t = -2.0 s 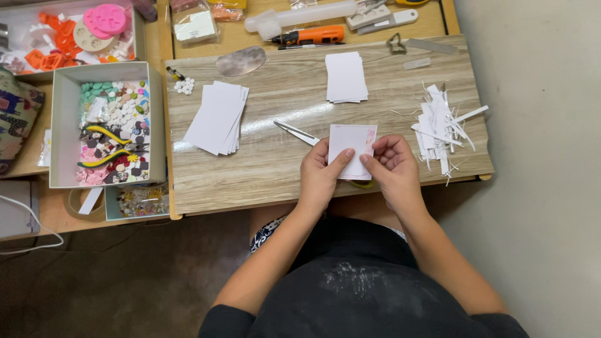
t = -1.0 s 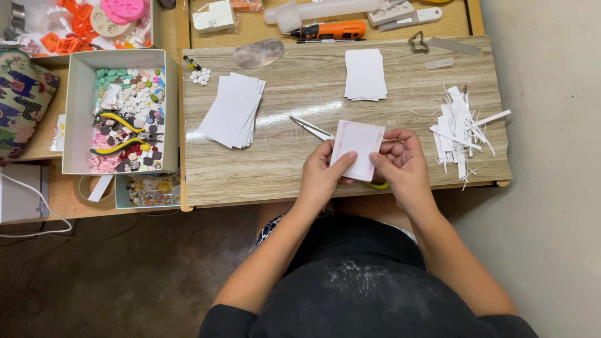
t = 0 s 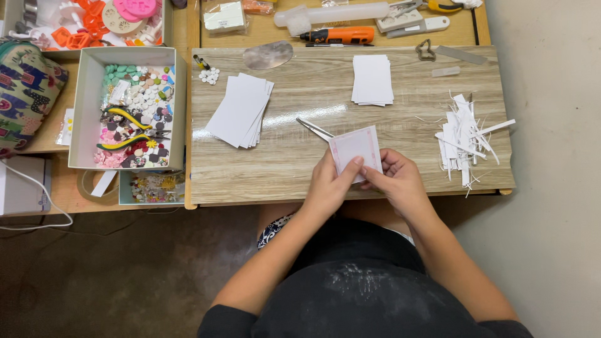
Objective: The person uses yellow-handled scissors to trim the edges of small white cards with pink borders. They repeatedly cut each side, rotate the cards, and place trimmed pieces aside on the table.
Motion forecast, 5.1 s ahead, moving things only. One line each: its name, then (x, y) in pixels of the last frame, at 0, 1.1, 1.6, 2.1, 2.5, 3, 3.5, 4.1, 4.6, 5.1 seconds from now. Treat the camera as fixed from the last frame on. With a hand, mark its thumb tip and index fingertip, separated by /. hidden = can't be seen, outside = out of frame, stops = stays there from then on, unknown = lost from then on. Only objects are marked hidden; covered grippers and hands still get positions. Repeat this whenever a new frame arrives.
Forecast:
yellow-handled scissors: (324, 134) (365, 164) (362, 162) (386, 186) (373, 193) stops
pink-bordered printed card: (356, 154) (335, 145) (331, 142) (333, 136) (344, 139) (345, 143) stops
left hand: (362, 158)/(349, 149) (339, 146)/(324, 127) (332, 143)/(322, 135) (336, 134)/(326, 121) (346, 139)/(339, 129) (348, 141)/(341, 133) stops
right hand: (360, 168)/(365, 164) (377, 172)/(380, 160) (371, 185)/(381, 173) (382, 211)/(382, 205) (377, 226)/(370, 208) (373, 226)/(370, 209) (370, 224)/(370, 210) (366, 221)/(372, 214) (365, 221)/(373, 216) (365, 220)/(376, 220)

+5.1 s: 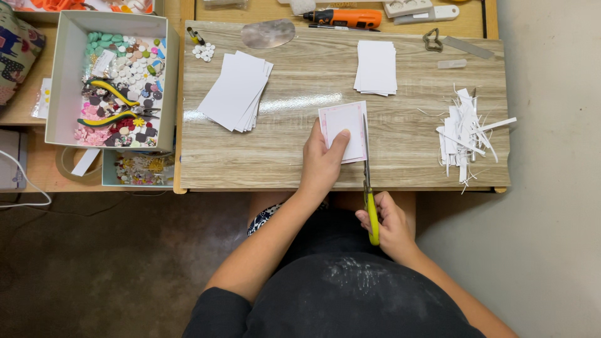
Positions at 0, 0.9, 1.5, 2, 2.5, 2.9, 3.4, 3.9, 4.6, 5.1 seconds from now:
yellow-handled scissors: (368, 184) (371, 180) (372, 178) (380, 171) (385, 125) (391, 132) (399, 136) (373, 177) (372, 182) (372, 183)
pink-bordered printed card: (343, 134) (349, 143) (351, 146) (352, 152) (352, 183) (350, 156) (353, 141) (344, 124) (346, 127) (347, 129)
left hand: (347, 133)/(339, 126) (351, 142)/(345, 132) (354, 146)/(348, 137) (354, 153)/(345, 133) (351, 186)/(350, 175) (356, 154)/(346, 127) (358, 142)/(349, 132) (346, 123)/(342, 116) (350, 124)/(350, 114) (350, 127)/(346, 122)
right hand: (359, 212)/(370, 212) (359, 206)/(370, 209) (360, 202)/(370, 205) (368, 195)/(375, 196) (363, 167)/(376, 151) (366, 172)/(382, 157) (369, 167)/(382, 158) (366, 214)/(366, 194) (364, 219)/(366, 196) (363, 218)/(367, 197)

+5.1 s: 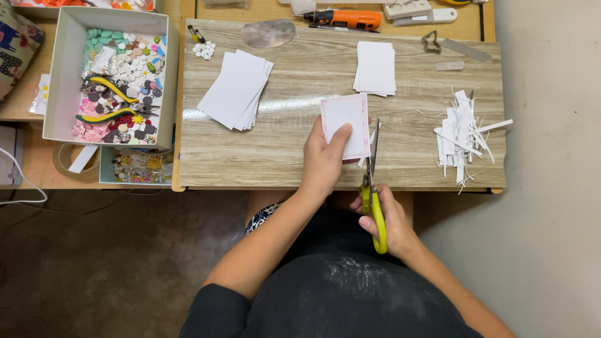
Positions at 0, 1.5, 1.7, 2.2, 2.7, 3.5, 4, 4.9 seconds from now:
pink-bordered printed card: (346, 128) (343, 128) (343, 128) (342, 129) (342, 129) (345, 137) (351, 146) (351, 146)
left hand: (349, 126)/(345, 121) (345, 127)/(341, 121) (344, 128)/(341, 122) (342, 126)/(339, 123) (350, 124)/(346, 122) (347, 133)/(343, 129) (355, 143)/(350, 137) (354, 145)/(350, 140)
right hand: (361, 217)/(365, 196) (361, 210)/(366, 206) (361, 210)/(366, 206) (361, 209)/(367, 208) (359, 209)/(367, 208) (362, 206)/(367, 201) (364, 203)/(369, 198) (363, 202)/(369, 203)

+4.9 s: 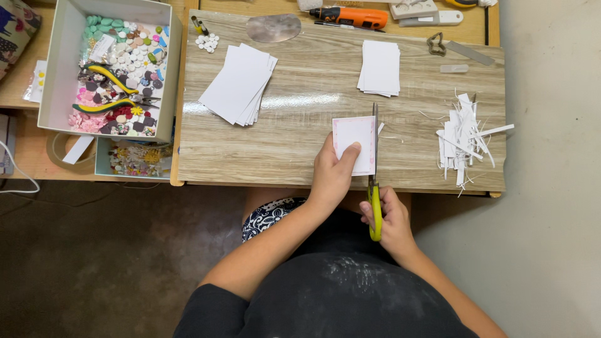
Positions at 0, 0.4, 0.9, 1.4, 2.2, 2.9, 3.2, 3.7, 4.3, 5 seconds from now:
yellow-handled scissors: (374, 178) (373, 177) (371, 178) (357, 176) (340, 167) (349, 146) (354, 138) stops
pink-bordered printed card: (354, 146) (354, 146) (342, 135) (315, 123) (300, 114) (323, 109) (351, 116) (363, 125) (360, 105) (356, 84)
plain white card: hidden hidden hidden hidden hidden hidden hidden (364, 128) (359, 119) (378, 92)
left hand: (357, 144)/(353, 140) (356, 145)/(352, 140) (348, 135)/(336, 124) (318, 121)/(311, 118) (302, 112)/(296, 110) (325, 108)/(318, 107) (351, 114)/(349, 111) (368, 116)/(375, 121) (350, 97)/(359, 102) (353, 83)/(357, 79)
right hand: (363, 203)/(369, 204) (362, 202)/(369, 205) (361, 201)/(368, 205) (353, 203)/(361, 207) (340, 191)/(350, 195) (356, 171)/(370, 157) (377, 143)/(379, 129) (363, 124)/(372, 110) (361, 114)/(373, 105) (396, 79)/(399, 80)

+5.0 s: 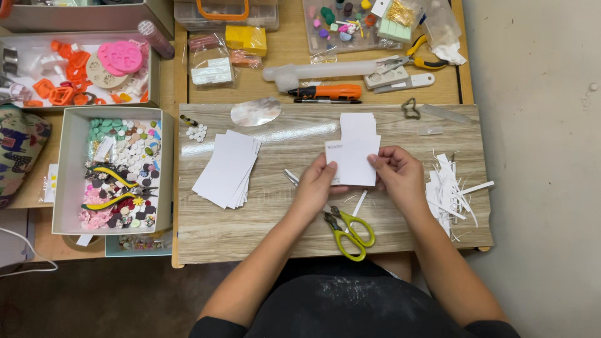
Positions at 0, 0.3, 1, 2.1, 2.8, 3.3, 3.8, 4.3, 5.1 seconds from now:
pink-bordered printed card: (335, 161) (325, 138) (334, 145) (244, 198) (248, 192) (256, 190) (261, 191) stops
plain white card: (359, 161) (363, 141) (358, 136) stops
left hand: (332, 164)/(336, 155) (317, 141)/(323, 134) (323, 145)/(327, 138) (226, 201)/(235, 191) (221, 200)/(193, 171) (223, 199)/(194, 172) (225, 200)/(197, 174) (227, 201)/(201, 176) (231, 188)/(204, 169)
right hand: (372, 158)/(375, 156) (378, 137)/(379, 134) (353, 151)/(355, 143) (252, 198)/(255, 195) (255, 191)/(258, 190) (262, 190)/(266, 187) (267, 191)/(271, 186) stops

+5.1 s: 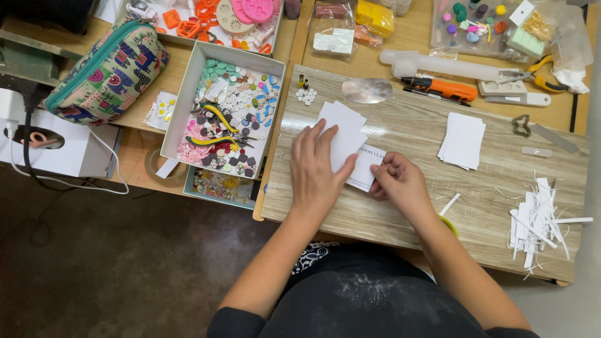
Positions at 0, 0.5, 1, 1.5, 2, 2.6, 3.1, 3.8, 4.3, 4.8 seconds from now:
yellow-handled scissors: (448, 224) (448, 224) (448, 224) (448, 224) (448, 224) (448, 224) (448, 224) (444, 221) (460, 248) (456, 270)
pink-bordered printed card: (366, 167) (387, 172) (412, 178) (444, 199) (444, 228) (439, 208) (441, 226) (411, 186) (422, 197) (440, 209)
plain white card: (343, 144) (367, 154) (410, 203) (443, 226) (430, 217) (414, 207) (418, 187) (425, 159) (436, 170) (453, 183)
left hand: (353, 155)/(333, 129) (377, 170)/(360, 152) (409, 171)/(403, 162) (445, 193)/(437, 184) (444, 226)/(436, 193) (433, 212)/(423, 192) (437, 231)/(427, 218) (422, 184)/(410, 183) (434, 196)/(422, 191) (454, 207)/(442, 198)
right hand: (374, 168)/(374, 164) (380, 171)/(369, 159) (431, 185)/(431, 169) (451, 201)/(451, 200) (448, 224)/(452, 222) (443, 212)/(445, 205) (445, 226)/(451, 226) (433, 240)/(446, 231) (441, 270)/(442, 259) (443, 299)/(427, 269)

